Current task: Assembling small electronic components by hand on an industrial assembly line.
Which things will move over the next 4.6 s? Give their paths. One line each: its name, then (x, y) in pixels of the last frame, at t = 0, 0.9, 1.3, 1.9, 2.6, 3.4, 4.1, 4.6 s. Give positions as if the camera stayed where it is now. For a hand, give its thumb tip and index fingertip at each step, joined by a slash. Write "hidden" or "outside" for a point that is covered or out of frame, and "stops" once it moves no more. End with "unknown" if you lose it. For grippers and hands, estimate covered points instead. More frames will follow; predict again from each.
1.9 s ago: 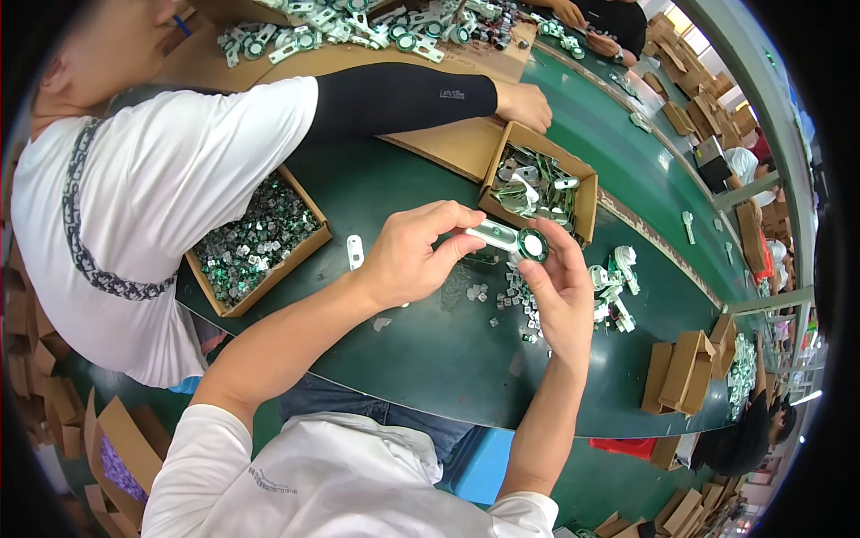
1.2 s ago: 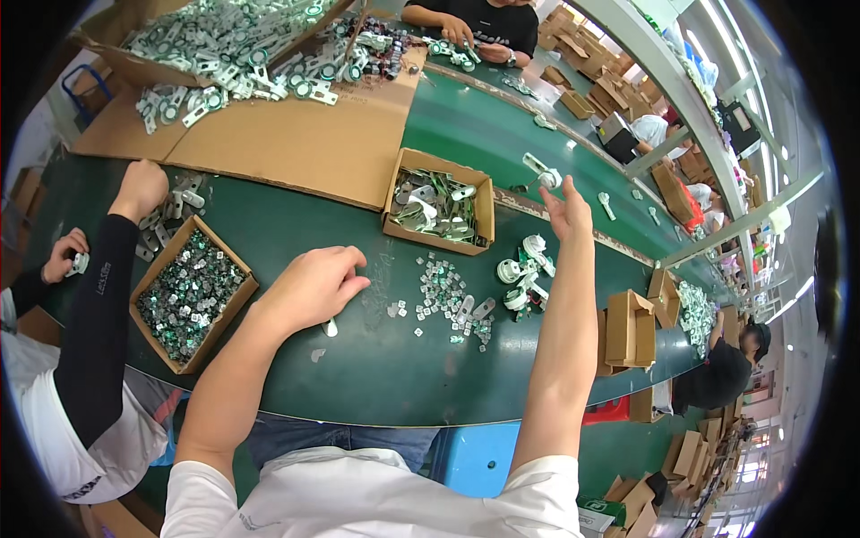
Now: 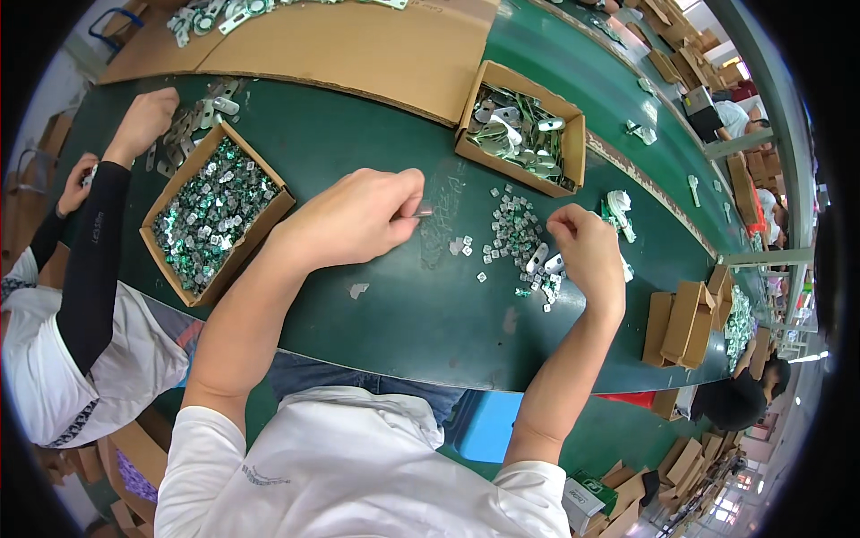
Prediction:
white and green plastic housing with wired circuit board: (619, 210) (619, 210) (619, 210) (619, 210) (626, 202) (569, 189) (491, 195) (530, 171)
small oval metallic faceplate: (421, 213) (451, 196) (442, 198) (448, 194) (447, 213) (448, 196) (437, 197) (429, 198)
left hand: (408, 226)/(401, 210) (451, 204)/(458, 194) (453, 203)/(464, 196) (445, 197)/(453, 195) (443, 213)/(452, 211) (441, 198)/(456, 195) (442, 204)/(461, 199) (425, 203)/(441, 199)
right hand: (555, 225)/(555, 223) (487, 198)/(484, 191) (468, 200)/(467, 194) (455, 200)/(464, 180) (614, 194)/(636, 190) (582, 216)/(590, 182) (515, 223)/(515, 167) (542, 211)/(561, 157)

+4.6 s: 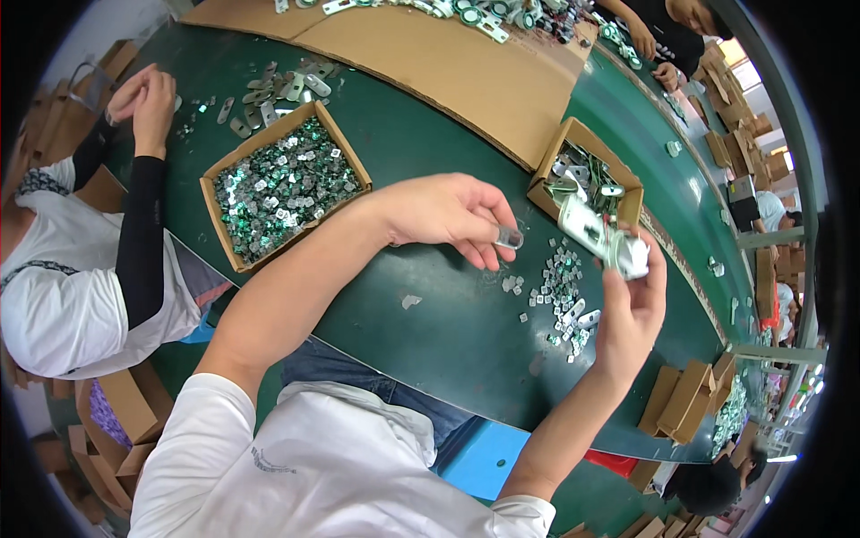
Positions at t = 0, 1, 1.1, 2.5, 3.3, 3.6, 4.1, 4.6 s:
white and green plastic housing with wired circuit board: (605, 239) (557, 265) (561, 258) (478, 271) (478, 271) (478, 271) (473, 265) (519, 281)
small oval metallic faceplate: (505, 237) (526, 240) (518, 268) (513, 196) (533, 221) (535, 230) (509, 194) hidden
left hand: (502, 240)/(514, 240) (517, 245)/(529, 244) (508, 264)/(520, 264) (511, 196)/(509, 201) (524, 223)/(534, 222) (527, 231)/(533, 232) (512, 192)/(513, 196) (521, 244)/(529, 248)
right hand: (602, 276)/(630, 232) (564, 293)/(574, 248) (567, 279)/(582, 238) (532, 279)/(535, 274) (534, 236)/(540, 226) (538, 234)/(548, 223) (501, 276)/(515, 237) (529, 294)/(549, 245)

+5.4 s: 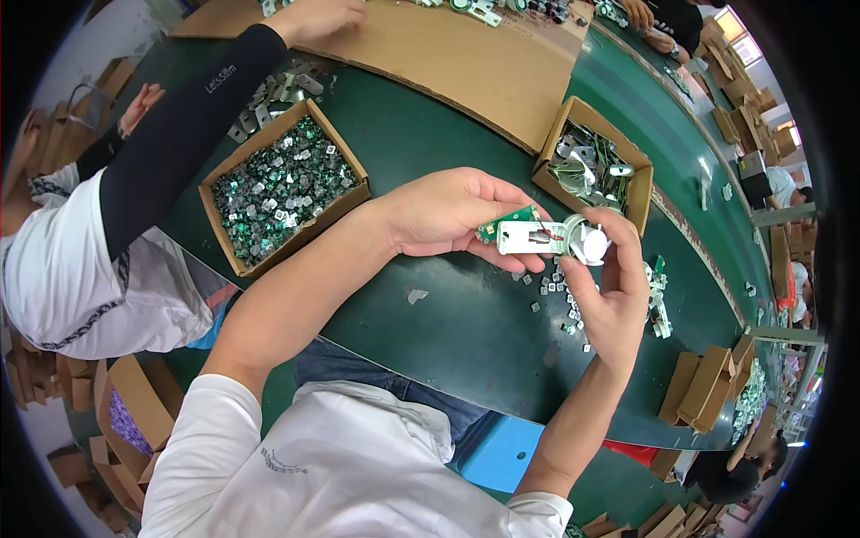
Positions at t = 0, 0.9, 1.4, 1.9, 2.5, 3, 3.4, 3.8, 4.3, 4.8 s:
white and green plastic housing with wired circuit board: (551, 238) (542, 232) (538, 232) (539, 236) (536, 243) (532, 258) (535, 265) (541, 257) (547, 258) (544, 235)
small oval metallic faceplate: hidden hidden hidden hidden hidden hidden hidden hidden (495, 240) (495, 218)
left hand: (525, 206)/(548, 220) (532, 202)/(544, 221) (535, 211)/(544, 222) (531, 221)/(540, 221) (522, 253)/(538, 224) (515, 271)/(533, 231) (517, 281)/(538, 248) (509, 244)/(520, 236) (520, 233)/(525, 236) (516, 216)/(522, 216)
right hand: (563, 262)/(589, 213) (552, 255)/(577, 213) (552, 252)/(575, 215) (551, 253)/(571, 216) (537, 251)/(546, 236) (535, 264)/(541, 258) (544, 271)/(545, 268) (544, 260)/(546, 243) (557, 232)/(550, 228) (562, 258)/(552, 250)

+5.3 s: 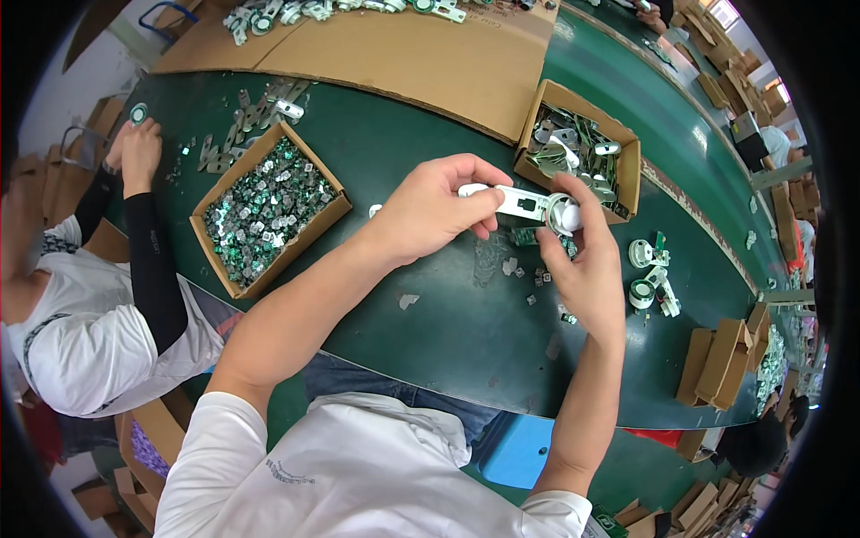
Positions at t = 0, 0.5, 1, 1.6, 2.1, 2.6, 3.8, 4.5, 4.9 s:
white and green plastic housing with wired circuit board: (535, 207) (540, 208) (571, 206) (594, 285) (552, 283) (539, 272) (534, 277) (581, 249) (526, 233)
small oval metallic faceplate: (474, 191) (484, 193) (494, 195) (492, 207) (490, 216) (527, 227) (507, 241) (512, 226) hidden
left hand: (502, 194)/(508, 190) (499, 194)/(505, 190) (498, 197)/(500, 193) (509, 261)/(515, 258) (525, 233)/(521, 232) (523, 217)/(526, 220) (503, 232)/(525, 233) (512, 222)/(516, 224) (511, 186)/(528, 224)
right hand: (547, 233)/(566, 179) (554, 234)/(567, 180) (583, 228)/(593, 192) (589, 239)/(586, 244) (546, 245)/(550, 235) (536, 239)/(544, 221) (526, 249)/(536, 223) (593, 232)/(594, 213) (533, 242)/(547, 204)

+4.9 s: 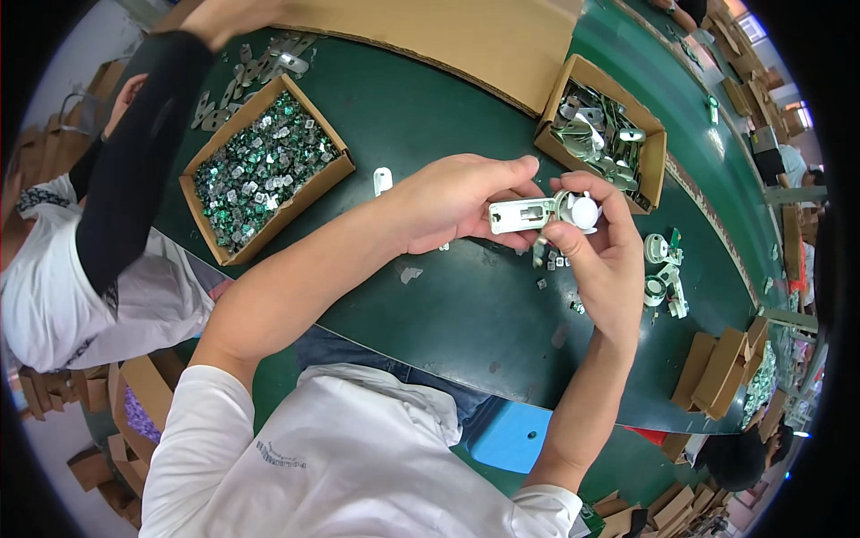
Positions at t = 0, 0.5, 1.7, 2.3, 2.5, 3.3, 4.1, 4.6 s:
white and green plastic housing with wired circuit board: (544, 213) (552, 220) (539, 206) (543, 202) (536, 214) (544, 223) (580, 217) (572, 217)
left hand: (533, 159)/(545, 202) (543, 199)/(548, 214) (529, 188)/(535, 208) (526, 188)/(535, 202) (518, 203)/(519, 216) (507, 231)/(517, 207) (540, 243)/(553, 213) (542, 241)/(548, 208)
right hand: (552, 223)/(570, 183) (545, 236)/(574, 190) (540, 217)/(557, 196) (596, 196)/(604, 200) (617, 197)/(622, 199) (563, 268)/(568, 266) (565, 227)/(571, 222) (605, 221)/(639, 203)

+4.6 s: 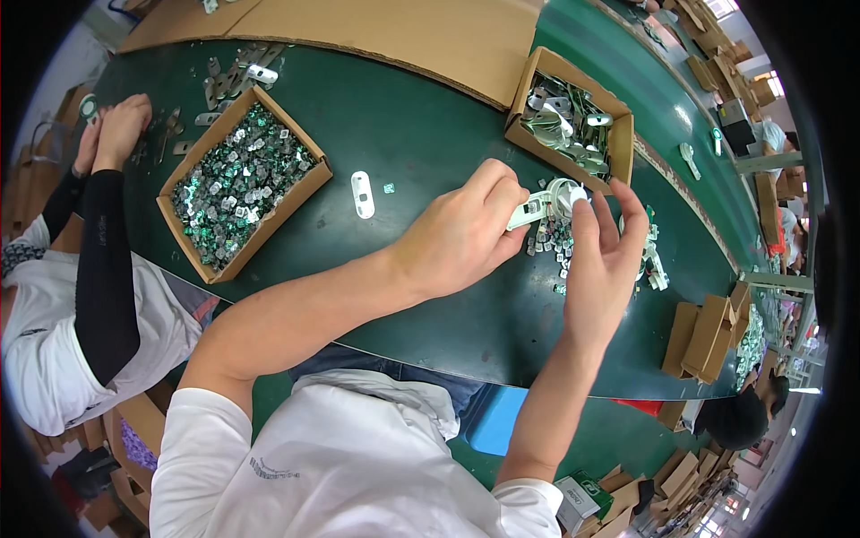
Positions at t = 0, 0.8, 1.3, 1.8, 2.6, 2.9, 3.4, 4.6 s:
white and green plastic housing with wired circuit board: (548, 204) (555, 218) (546, 208) (542, 207) (552, 187) (552, 189) (682, 164) (702, 166)
small oval metallic faceplate: hidden hidden (531, 208) (528, 205) (536, 180) (536, 182) (679, 145) hidden
left hand: (520, 230)/(524, 198) (520, 241)/(539, 206) (518, 227)/(522, 197) (510, 189)/(509, 200) (512, 187)/(523, 155) (509, 184)/(515, 159) (496, 168)/(497, 125) (492, 190)/(486, 184)
right hand: (580, 206)/(612, 185) (545, 213)/(557, 191) (577, 199)/(571, 181) (586, 195)/(565, 181) (560, 223)/(579, 169) (563, 220)/(584, 169) (700, 179)/(683, 175) (597, 228)/(603, 223)

